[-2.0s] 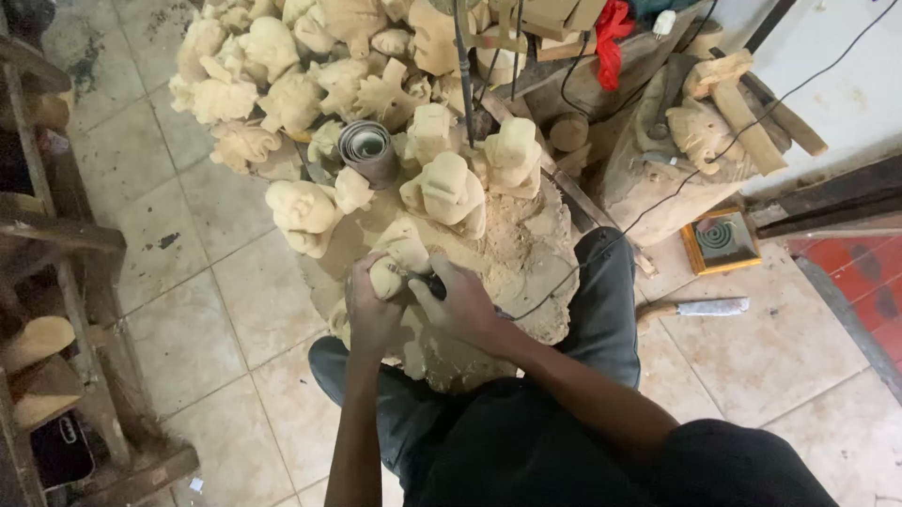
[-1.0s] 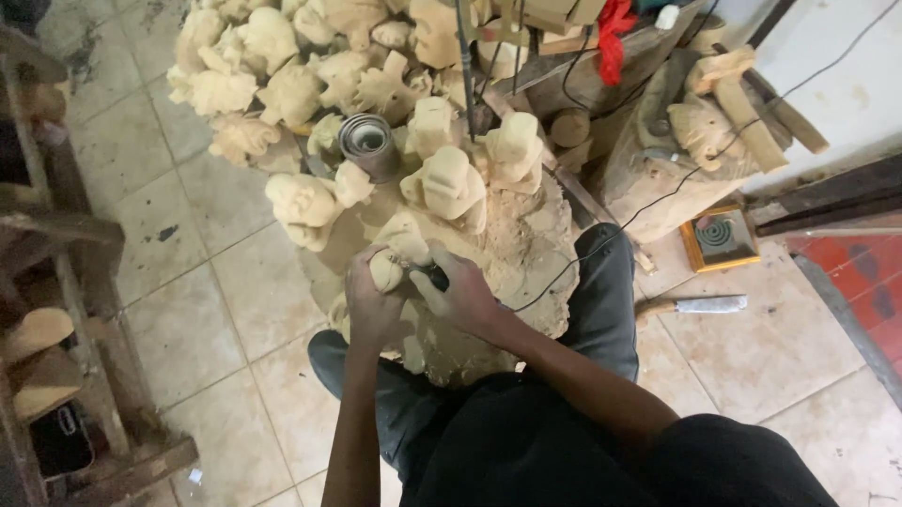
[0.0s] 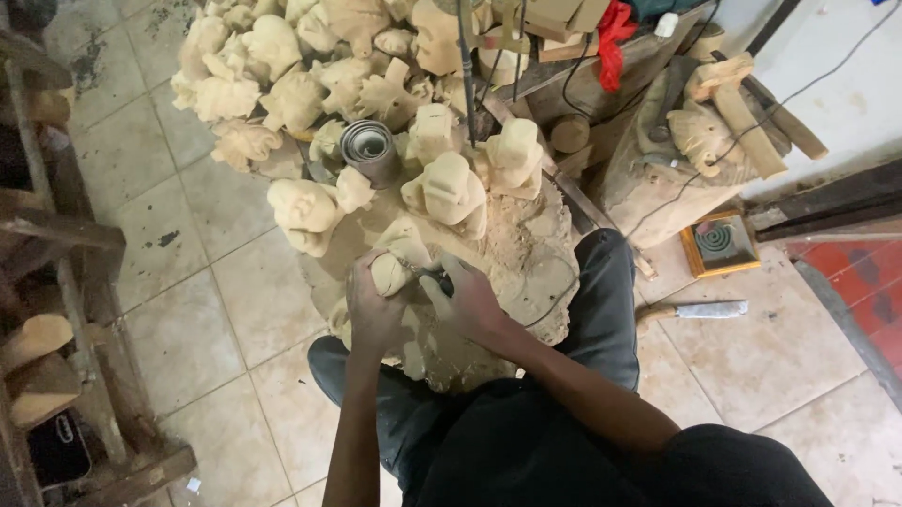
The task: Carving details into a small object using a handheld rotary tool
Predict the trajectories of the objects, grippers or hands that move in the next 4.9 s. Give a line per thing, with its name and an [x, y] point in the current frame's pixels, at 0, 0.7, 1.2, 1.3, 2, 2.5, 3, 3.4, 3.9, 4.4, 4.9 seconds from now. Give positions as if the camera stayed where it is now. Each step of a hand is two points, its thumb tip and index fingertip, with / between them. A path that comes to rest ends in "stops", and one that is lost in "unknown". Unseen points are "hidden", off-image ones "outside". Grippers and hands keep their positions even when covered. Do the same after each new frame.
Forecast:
black corded rotary tool: [447, 284] [442, 277] [455, 283] [467, 277] [488, 263] [470, 253] [456, 254] stops
left hand: [413, 280]/[380, 254] [419, 288]/[384, 255] [423, 294]/[389, 257] [422, 293]/[391, 257] [429, 279]/[409, 232] [406, 279]/[413, 230] [424, 268]/[401, 227] stops
right hand: [423, 278]/[431, 273] [422, 276]/[431, 269] [433, 282]/[436, 279] [441, 279]/[442, 272] [457, 268]/[455, 259] [432, 267]/[435, 261] [425, 262]/[428, 260] stops

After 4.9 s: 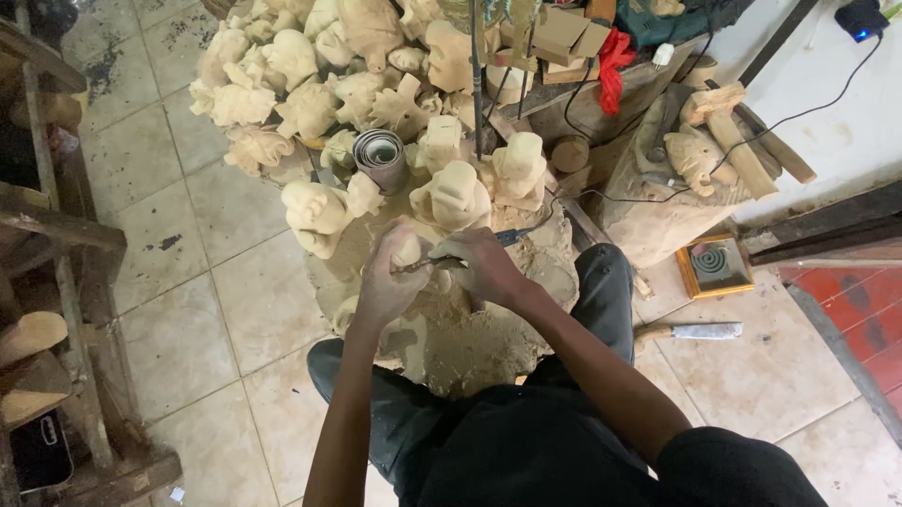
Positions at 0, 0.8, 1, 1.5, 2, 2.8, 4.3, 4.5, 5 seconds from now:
small carved wooden figurine: [409, 256] [407, 255] [407, 254] [407, 256] [409, 256] [402, 248] [400, 235] stops
black corded rotary tool: [461, 255] [460, 255] [461, 255] [463, 255] [486, 244] [458, 246] [453, 239] [477, 237] [464, 240]
left hand: [431, 269]/[410, 225] [426, 268]/[408, 225] [426, 265]/[408, 223] [427, 266]/[408, 225] [425, 265]/[406, 223] [411, 264]/[402, 216] [420, 252]/[404, 206] [420, 241]/[405, 199] [419, 253]/[403, 200]
right hand: [433, 261]/[439, 262] [434, 261]/[436, 262] [432, 265]/[435, 260] [436, 263]/[440, 262] [451, 258]/[454, 252] [427, 255]/[428, 249] [422, 247]/[425, 242] [443, 242]/[444, 237] [429, 249]/[430, 240]

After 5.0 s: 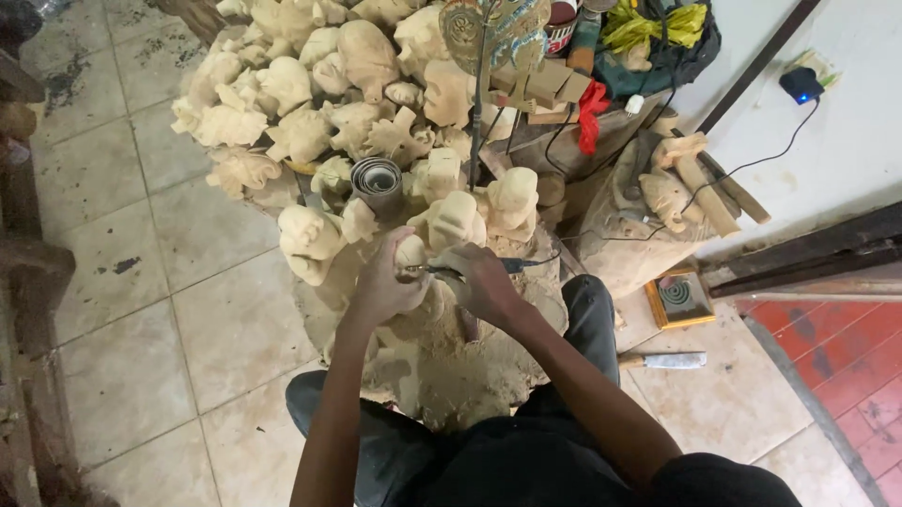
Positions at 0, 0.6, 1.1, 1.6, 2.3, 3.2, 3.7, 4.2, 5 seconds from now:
right hand: [434, 277]/[436, 268] [428, 274]/[431, 268] [440, 273]/[447, 269] [434, 278]/[436, 269] [432, 279]/[437, 271] [453, 281]/[456, 274] [442, 281]/[443, 273] [441, 274]/[439, 270] [448, 275]/[449, 267]

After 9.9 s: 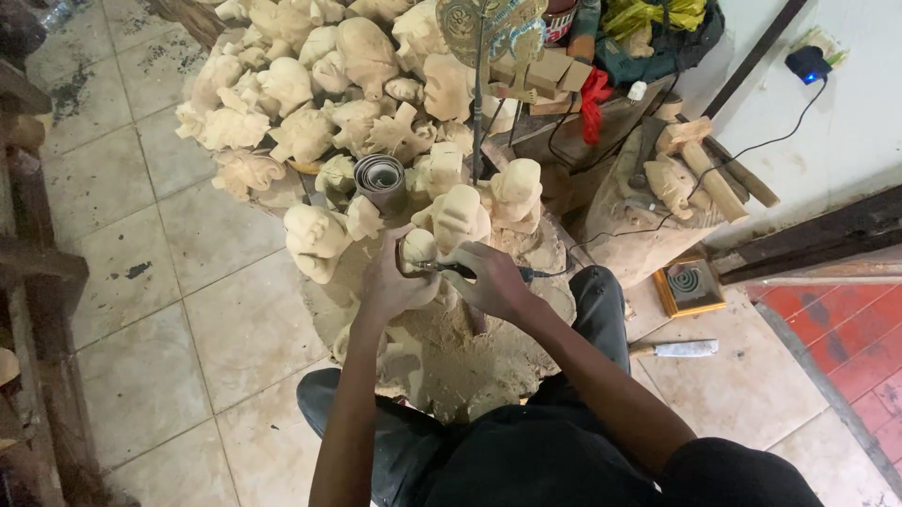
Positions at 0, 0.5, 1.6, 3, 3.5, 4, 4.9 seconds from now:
black corded rotary tool: [478, 269] [475, 270] [477, 268] [494, 288] [479, 284] stops
left hand: [436, 270]/[412, 229] [435, 278]/[413, 226] [439, 280]/[412, 231] [442, 277]/[413, 244] [434, 294]/[406, 244] stops
right hand: [447, 269]/[445, 263] [443, 276]/[442, 270] [447, 278]/[450, 269] [470, 292]/[467, 285] [452, 292]/[449, 280] stops

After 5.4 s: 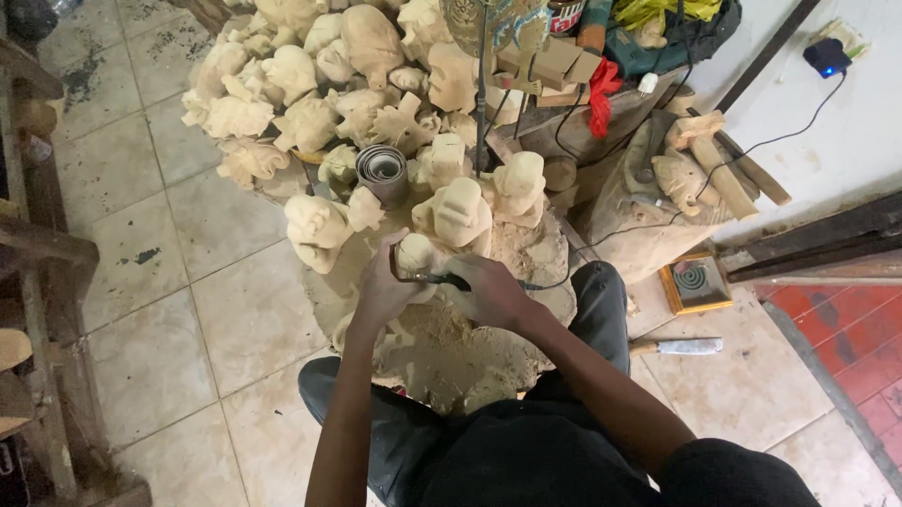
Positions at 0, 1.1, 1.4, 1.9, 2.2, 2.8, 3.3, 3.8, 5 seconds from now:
left hand: [433, 281]/[406, 234] [433, 281]/[405, 232] [436, 286]/[405, 236] [431, 263]/[400, 235] [427, 268]/[399, 232] [433, 259]/[400, 232] [438, 266]/[396, 224] [428, 259]/[388, 221] [419, 259]/[375, 218]
right hand: [443, 284]/[441, 277] [442, 285]/[445, 272] [442, 287]/[442, 278] [454, 282]/[451, 265] [444, 283]/[443, 268] [445, 283]/[444, 271] [447, 278]/[447, 266] [441, 270]/[445, 262] [429, 272]/[433, 259]

